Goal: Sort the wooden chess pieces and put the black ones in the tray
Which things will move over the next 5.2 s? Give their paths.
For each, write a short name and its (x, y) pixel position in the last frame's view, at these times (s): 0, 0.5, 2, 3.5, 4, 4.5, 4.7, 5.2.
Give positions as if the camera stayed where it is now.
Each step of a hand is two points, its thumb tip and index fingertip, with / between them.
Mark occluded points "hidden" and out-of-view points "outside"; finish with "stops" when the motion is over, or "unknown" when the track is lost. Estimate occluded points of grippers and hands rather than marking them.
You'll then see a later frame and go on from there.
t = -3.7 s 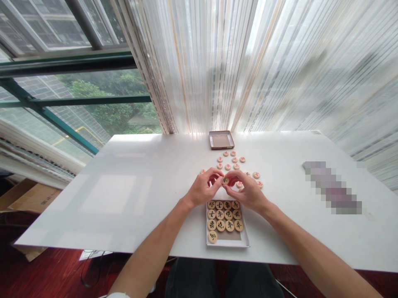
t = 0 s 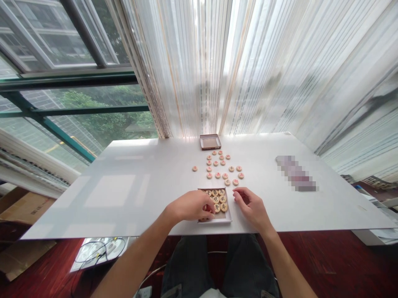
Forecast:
round wooden chess piece with black character: (228, 182) (228, 182) (228, 182) (229, 183) (231, 179) (214, 180) stops
left hand: (213, 217)/(214, 216) (214, 217)/(215, 216) (212, 204)/(215, 206) (210, 180)/(208, 185) (208, 176)/(209, 176) (212, 179)/(212, 177) stops
right hand: (236, 193)/(233, 192) (235, 193)/(233, 193) (236, 194)/(232, 193) (229, 184)/(229, 183) (231, 181)/(230, 174) (216, 182)/(214, 177) stops

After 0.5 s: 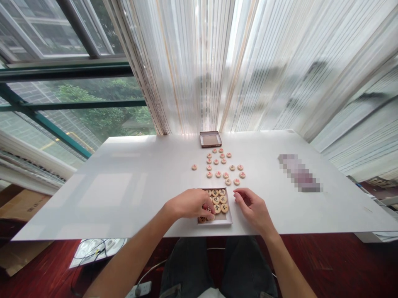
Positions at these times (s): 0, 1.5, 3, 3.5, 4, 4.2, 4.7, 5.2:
round wooden chess piece with black character: (228, 181) (228, 181) (230, 182) (232, 177) (214, 179) stops
left hand: (214, 219)/(215, 217) (211, 206)/(215, 208) (210, 179)/(208, 185) (208, 176)/(209, 176) (212, 179)/(212, 176) (214, 180)/(213, 177) stops
right hand: (236, 194)/(234, 193) (237, 194)/(233, 194) (229, 184)/(230, 183) (232, 180)/(231, 174) (216, 182)/(214, 176) (216, 184)/(213, 180) (217, 184)/(214, 177) (219, 182)/(215, 177)

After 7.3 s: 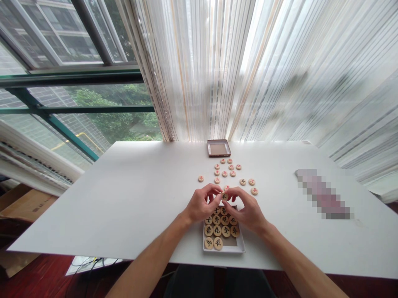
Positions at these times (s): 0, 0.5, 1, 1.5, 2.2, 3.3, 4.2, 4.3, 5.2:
round wooden chess piece with black character: (225, 196) (225, 195) (224, 196) (224, 194) (226, 195) (256, 215) (256, 212) (256, 212) (231, 236)
left hand: (222, 196)/(224, 192) (223, 200)/(224, 192) (224, 202)/(226, 192) (222, 199)/(224, 192) (222, 199)/(224, 192) (216, 196)/(217, 197) (204, 217)/(205, 207) (204, 217)/(206, 207) (205, 218)/(209, 209)
right hand: (227, 202)/(225, 195) (229, 200)/(226, 193) (229, 197)/(227, 194) (228, 201)/(225, 195) (227, 201)/(225, 194) (255, 220)/(255, 212) (256, 219)/(255, 207) (256, 218)/(254, 207) (230, 237)/(229, 241)

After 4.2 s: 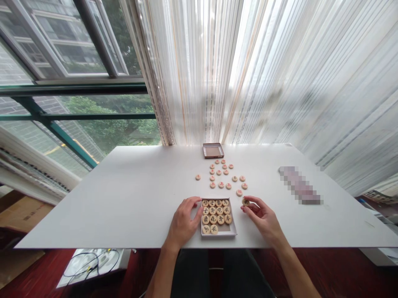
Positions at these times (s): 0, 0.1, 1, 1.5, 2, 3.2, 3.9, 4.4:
round wooden chess piece with black character: (246, 202) (245, 202) (224, 220) (222, 228) stops
left hand: (202, 208)/(203, 200) (202, 208)/(203, 200) (202, 209)/(206, 201) (202, 209)/(206, 201) (202, 209)/(205, 201) (202, 209)/(205, 202) (202, 208)/(204, 200) (210, 184)/(212, 180)
right hand: (245, 207)/(244, 198) (245, 206)/(244, 198) (224, 221)/(223, 225) (222, 228)/(221, 231) (222, 226)/(225, 230) (227, 225)/(227, 230) (240, 175)/(239, 174) (234, 180)/(234, 180)

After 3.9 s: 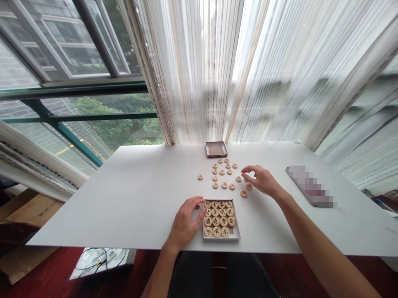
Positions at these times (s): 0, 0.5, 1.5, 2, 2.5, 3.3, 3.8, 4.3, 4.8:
round wooden chess piece with black character: (239, 179) (238, 177) (225, 182) stops
left hand: (205, 209)/(206, 200) (212, 184)/(215, 180) (226, 184)/(225, 182) (225, 184)/(225, 181) (226, 186)/(226, 180) stops
right hand: (244, 174)/(243, 174) (238, 180)/(237, 180) (229, 187)/(225, 181) (228, 186)/(227, 182) stops

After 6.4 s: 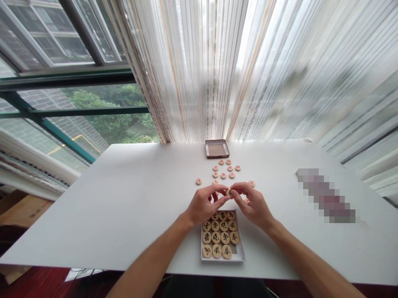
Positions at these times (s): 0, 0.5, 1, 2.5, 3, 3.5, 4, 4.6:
left hand: (229, 199)/(229, 189) (231, 201)/(231, 192) (229, 198)/(229, 188) (227, 193)/(226, 191) (226, 195)/(226, 190) (226, 197)/(227, 189) (229, 197)/(226, 191) (233, 205)/(235, 200)
right hand: (233, 193)/(231, 190) (232, 193)/(232, 193) (233, 196)/(231, 190) (228, 200)/(227, 194) (229, 200)/(228, 193) (229, 199)/(229, 191) (229, 201)/(228, 193) (257, 218)/(255, 211)

